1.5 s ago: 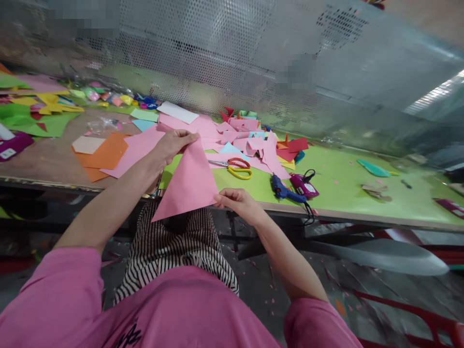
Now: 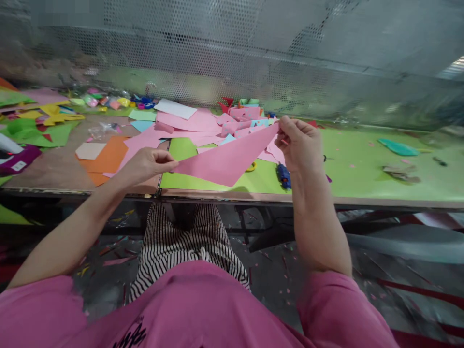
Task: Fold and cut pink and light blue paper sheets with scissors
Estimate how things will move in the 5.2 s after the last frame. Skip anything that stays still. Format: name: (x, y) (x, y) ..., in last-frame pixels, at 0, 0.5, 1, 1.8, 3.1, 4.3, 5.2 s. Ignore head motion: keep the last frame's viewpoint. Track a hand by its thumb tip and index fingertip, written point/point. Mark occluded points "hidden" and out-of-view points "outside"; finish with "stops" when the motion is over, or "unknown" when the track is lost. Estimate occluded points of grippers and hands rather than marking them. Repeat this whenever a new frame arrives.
pink triangular paper sheet: (228, 160) (194, 166) (198, 166) (198, 172) stops
red and yellow scissors: (249, 165) (249, 165) (239, 152) (241, 155) stops
left hand: (180, 164)/(174, 169) (160, 183)/(166, 187) (164, 182)/(167, 186) (163, 179)/(165, 177) (197, 184)/(191, 186) (169, 175)/(165, 181) (180, 181)/(170, 185)
right hand: (280, 114)/(276, 131) (251, 169)/(246, 166) (235, 160)/(233, 153) (215, 183)/(215, 185) (213, 184)/(214, 186) stops

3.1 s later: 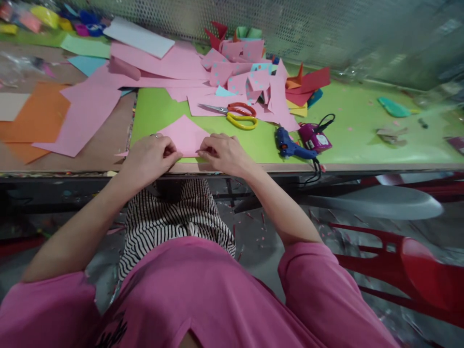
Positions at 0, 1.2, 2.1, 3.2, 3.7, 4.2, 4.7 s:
left hand: (180, 153)/(173, 156) (140, 144)/(137, 152) (156, 151)/(145, 156) (135, 145)/(124, 153) (208, 178)/(197, 149) (203, 181)/(198, 149) (206, 181)/(201, 153)
right hand: (200, 153)/(202, 155) (201, 152)/(204, 155) (198, 151)/(201, 152) (205, 149)/(210, 152) (205, 149)/(212, 153) (217, 149)/(222, 152) (224, 150)/(232, 154)

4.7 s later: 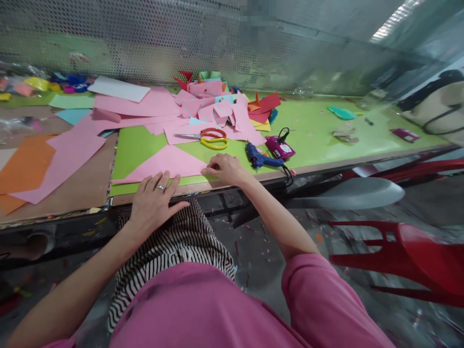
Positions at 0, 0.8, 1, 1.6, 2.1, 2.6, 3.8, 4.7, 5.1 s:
left hand: (188, 201)/(180, 175) (191, 203)/(180, 176) (191, 204)/(181, 176) (191, 200)/(178, 173) (181, 204)/(161, 174) (145, 207)/(119, 178) (191, 198)/(180, 173) (173, 196)/(160, 173) (147, 182)/(150, 174)
right hand: (202, 170)/(210, 173) (210, 167)/(216, 170) (217, 165)/(219, 165) (197, 184)/(196, 172) (196, 181)/(196, 170) (196, 182)/(196, 171) (211, 177)/(206, 170) (192, 182)/(191, 172) (192, 175)/(192, 174)

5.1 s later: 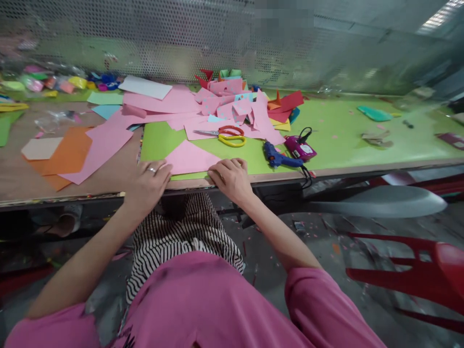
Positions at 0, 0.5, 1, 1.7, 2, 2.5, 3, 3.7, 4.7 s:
left hand: (169, 174)/(170, 167) (179, 168)/(176, 171) (185, 166)/(180, 170) (181, 163)/(175, 168) (171, 162)/(161, 169) (176, 164)/(179, 154) (200, 179)/(191, 163) (195, 169)/(192, 164) (185, 163)/(180, 164)
right hand: (209, 171)/(209, 170) (207, 166)/(208, 167) (202, 165)/(204, 167) (202, 161)/(207, 162) (203, 161)/(208, 162) (204, 160)/(208, 162) (203, 161)/(207, 163) (210, 160)/(215, 163) (208, 161)/(215, 164)

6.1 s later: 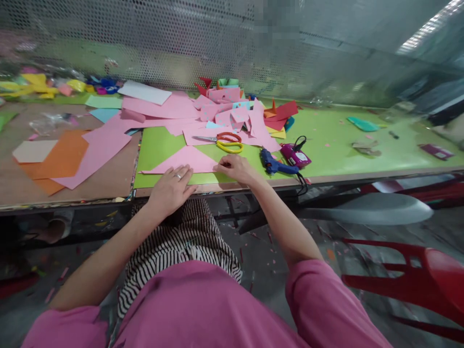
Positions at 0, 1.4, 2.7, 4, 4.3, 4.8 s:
pink triangular paper sheet: (188, 160) (188, 159) (188, 161) (184, 172) (184, 177) (188, 174)
left hand: (196, 184)/(192, 169) (197, 187)/(192, 169) (165, 187)/(155, 172) (193, 188)/(191, 180) (189, 194)/(192, 185) (193, 194)/(193, 186)
right hand: (214, 166)/(220, 171) (200, 182)/(197, 170) (198, 181)/(195, 171) (205, 189)/(207, 181) (207, 193)/(207, 191) (207, 193)/(204, 190)

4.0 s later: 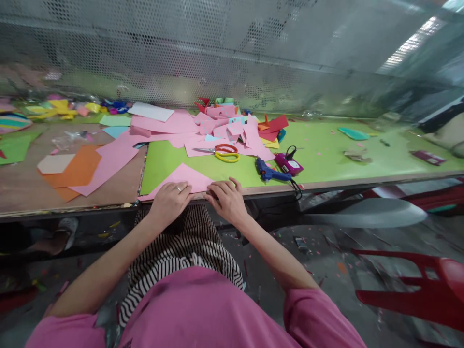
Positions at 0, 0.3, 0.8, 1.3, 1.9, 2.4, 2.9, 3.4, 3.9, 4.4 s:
pink triangular paper sheet: (185, 180) (185, 184) (189, 181) (189, 181) (188, 180) (185, 146) (175, 149) (171, 162) (176, 191) (182, 190)
left hand: (193, 194)/(192, 187) (189, 199)/(192, 191) (194, 200)/(194, 192) (191, 192)/(190, 194) (182, 187)/(182, 188) (142, 145)/(151, 149) (167, 152)/(166, 153) (187, 181)/(189, 169) (195, 174)/(188, 179) (192, 173)/(185, 178)
right hand: (205, 195)/(206, 188) (206, 199)/(206, 197) (206, 199)/(204, 196) (207, 194)/(206, 192) (211, 185)/(210, 187) (219, 162)/(221, 171) (205, 162)/(203, 150) (191, 176)/(197, 184) (201, 182)/(205, 186) (203, 177)/(205, 183)

